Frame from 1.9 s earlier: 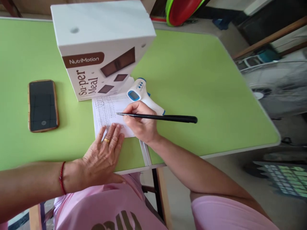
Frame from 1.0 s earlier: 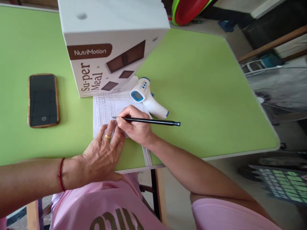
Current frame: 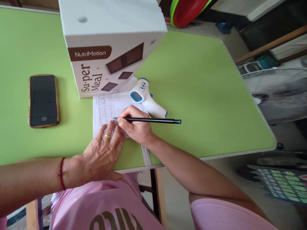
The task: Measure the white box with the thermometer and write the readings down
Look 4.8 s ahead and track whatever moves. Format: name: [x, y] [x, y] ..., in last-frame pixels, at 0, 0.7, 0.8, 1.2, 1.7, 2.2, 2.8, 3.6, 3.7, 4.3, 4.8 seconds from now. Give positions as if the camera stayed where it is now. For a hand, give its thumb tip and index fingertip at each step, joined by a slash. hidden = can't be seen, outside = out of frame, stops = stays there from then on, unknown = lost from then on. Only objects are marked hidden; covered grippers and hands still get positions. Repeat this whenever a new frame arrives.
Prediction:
white NutriMotion box: [108, 50] [108, 50] [108, 50] [108, 50] [108, 50] [108, 50] [108, 50] [108, 50] [108, 50] [105, 55] [106, 60]
white and blue infrared thermometer: [146, 98] [146, 98] [146, 98] [146, 98] [146, 98] [146, 98] [146, 98] [146, 98] [146, 98] [143, 95] [133, 118]
black pen: [147, 120] [148, 120] [148, 120] [151, 118] [152, 118] [150, 119] [149, 118] [136, 124] [129, 124] [126, 146] [126, 146]
left hand: [122, 176]/[121, 131] [123, 175]/[122, 131] [123, 175]/[122, 131] [123, 176]/[122, 132] [123, 176]/[122, 133] [123, 175]/[122, 132] [123, 176]/[121, 133] [133, 170]/[121, 137] [130, 141]/[118, 123] [99, 87]/[81, 69] [93, 84]/[83, 81]
right hand: [119, 117]/[124, 122] [120, 117]/[125, 122] [120, 117]/[125, 122] [123, 115]/[128, 121] [123, 116]/[128, 121] [122, 115]/[126, 121] [122, 115]/[126, 120] [128, 107]/[119, 105] [127, 109]/[116, 106] [136, 101]/[141, 99] [119, 123]/[118, 124]

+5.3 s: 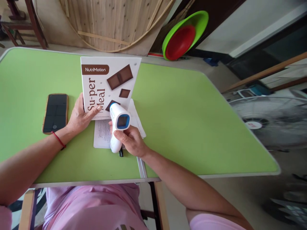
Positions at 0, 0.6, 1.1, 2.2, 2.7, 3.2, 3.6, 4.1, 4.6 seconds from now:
white NutriMotion box: [108, 86] [108, 86] [108, 86] [104, 80] [108, 80] stops
white and blue infrared thermometer: [118, 125] [118, 125] [118, 125] [139, 109] [143, 114] stops
black pen: [121, 152] [121, 152] [121, 152] [121, 152] [133, 126] [144, 132] [145, 132] [142, 133] [142, 132]
left hand: [102, 107]/[94, 98] [102, 108]/[94, 99] [102, 108]/[94, 98] [91, 101]/[85, 84] [119, 173]/[121, 162] [111, 197]/[132, 166] [114, 194]/[131, 166] stops
right hand: [113, 133]/[114, 135] [114, 132]/[114, 134] [114, 133]/[114, 134] [132, 116]/[139, 109] [133, 119]/[126, 115] [125, 124]/[118, 124] [118, 130]/[120, 133] [116, 131]/[117, 135] [117, 132]/[118, 136]

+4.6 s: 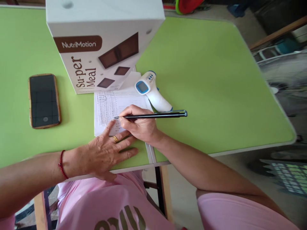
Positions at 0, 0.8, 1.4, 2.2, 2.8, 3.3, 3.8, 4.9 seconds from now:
white NutriMotion box: [104, 43] [104, 43] [104, 43] [104, 43] [104, 43] [104, 43] [104, 43] [93, 46]
white and blue infrared thermometer: [152, 92] [152, 92] [152, 92] [152, 92] [152, 92] [152, 92] [152, 92] [144, 85]
black pen: [151, 116] [153, 114] [153, 114] [156, 112] [154, 114] [154, 114] [157, 112] [132, 142]
left hand: [120, 180]/[138, 152] [120, 180]/[137, 152] [120, 181]/[137, 152] [120, 181]/[137, 151] [119, 180]/[137, 151] [120, 180]/[137, 151] [120, 180]/[137, 151] [95, 88]/[70, 59]
right hand: [119, 118]/[121, 122] [120, 116]/[123, 121] [121, 116]/[124, 122] [123, 115]/[127, 121] [122, 115]/[126, 120] [122, 115]/[125, 121] [123, 113]/[126, 119] [139, 94]/[148, 82]

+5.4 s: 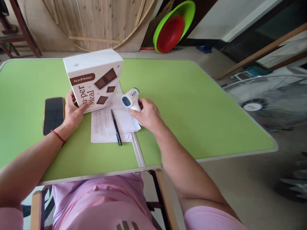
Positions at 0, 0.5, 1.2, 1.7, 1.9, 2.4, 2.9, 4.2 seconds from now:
white NutriMotion box: [94, 80] [101, 88] [102, 89] [102, 89] [101, 89] [102, 88] [94, 81] [95, 81]
white and blue infrared thermometer: [132, 100] [115, 121] [112, 125] [112, 125] [112, 125] [114, 124] [138, 99] [135, 109]
black pen: [116, 128] [116, 128] [116, 128] [116, 128] [116, 128] [116, 128] [116, 128] [129, 118]
left hand: [91, 103]/[78, 91] [88, 103]/[85, 99] [97, 107]/[89, 100] [96, 107]/[89, 100] [96, 107]/[89, 100] [94, 107]/[85, 98] [90, 105]/[79, 90] [112, 171]/[125, 146]
right hand: [129, 111]/[133, 105] [110, 132]/[112, 129] [106, 132]/[106, 132] [106, 131]/[106, 133] [107, 132]/[107, 132] [110, 131]/[108, 134] [133, 110]/[138, 105] [130, 111]/[120, 105]

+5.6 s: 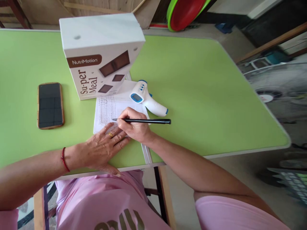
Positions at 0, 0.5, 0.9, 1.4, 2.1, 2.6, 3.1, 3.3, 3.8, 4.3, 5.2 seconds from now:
black pen: [142, 121] [143, 121] [143, 120] [144, 120] [147, 118] [146, 118] [146, 118] [145, 118] [145, 118] [148, 117] [119, 122]
right hand: [117, 119]/[122, 122] [118, 119]/[123, 123] [119, 118]/[124, 123] [120, 118]/[125, 123] [122, 117]/[127, 122] [123, 118]/[127, 122] [122, 117]/[126, 121] [122, 117]/[126, 122] [122, 117]/[126, 122] [123, 116]/[127, 120] [124, 110]/[114, 107]

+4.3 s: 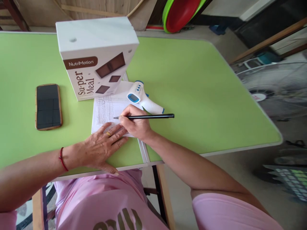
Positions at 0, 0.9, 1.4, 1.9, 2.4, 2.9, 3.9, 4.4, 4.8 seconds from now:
white NutriMotion box: [96, 61] [96, 61] [97, 61] [101, 65] [100, 65] [95, 68] [103, 71] stops
white and blue infrared thermometer: [143, 98] [143, 98] [143, 98] [143, 98] [143, 98] [137, 94] [117, 117] stops
black pen: [144, 117] [117, 122] [116, 121] [111, 121] [113, 123] [113, 123] hidden hidden hidden
left hand: [119, 176]/[127, 138] [93, 97]/[76, 77] [95, 94]/[78, 77] [99, 99]/[79, 78] [92, 91]/[84, 83] [83, 87]/[82, 81] [92, 94]/[87, 84] stops
right hand: [120, 116]/[124, 121] [122, 110]/[111, 108] [118, 111]/[111, 109] [112, 119]/[110, 104] [125, 105]/[125, 91] [133, 102]/[139, 100] [111, 129]/[113, 126] stops

